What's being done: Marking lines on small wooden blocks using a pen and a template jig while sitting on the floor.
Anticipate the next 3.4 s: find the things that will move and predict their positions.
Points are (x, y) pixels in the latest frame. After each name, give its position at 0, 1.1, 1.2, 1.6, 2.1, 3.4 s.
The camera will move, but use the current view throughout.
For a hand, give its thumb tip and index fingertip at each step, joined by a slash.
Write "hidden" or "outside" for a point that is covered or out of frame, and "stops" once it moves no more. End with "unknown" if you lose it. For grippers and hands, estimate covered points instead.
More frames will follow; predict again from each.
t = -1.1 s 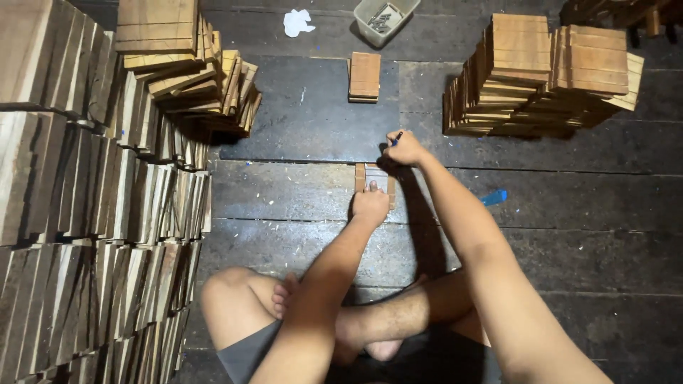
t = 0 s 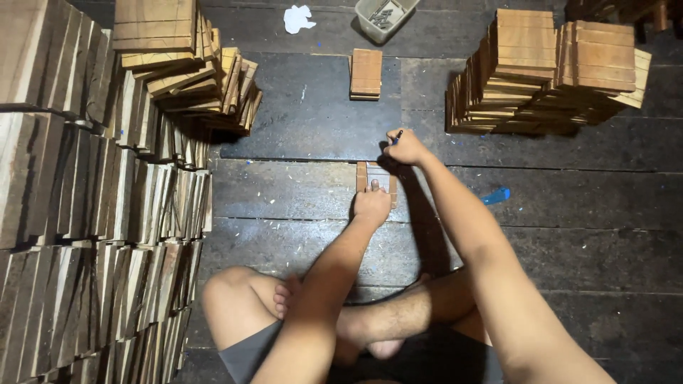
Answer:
blue pen: (396, 139) (433, 224) (429, 217) (396, 160) (395, 150) (396, 151)
left hand: (382, 199)/(383, 204) (369, 189)/(367, 175) (371, 185)/(362, 171) (372, 173)/(353, 167) (374, 172)/(357, 167) (374, 175)/(359, 170)
right hand: (387, 150)/(391, 148) (423, 220)/(431, 218) (420, 213)/(425, 211) (389, 159)/(391, 157) (385, 153)/(385, 151) (383, 152)/(383, 151)

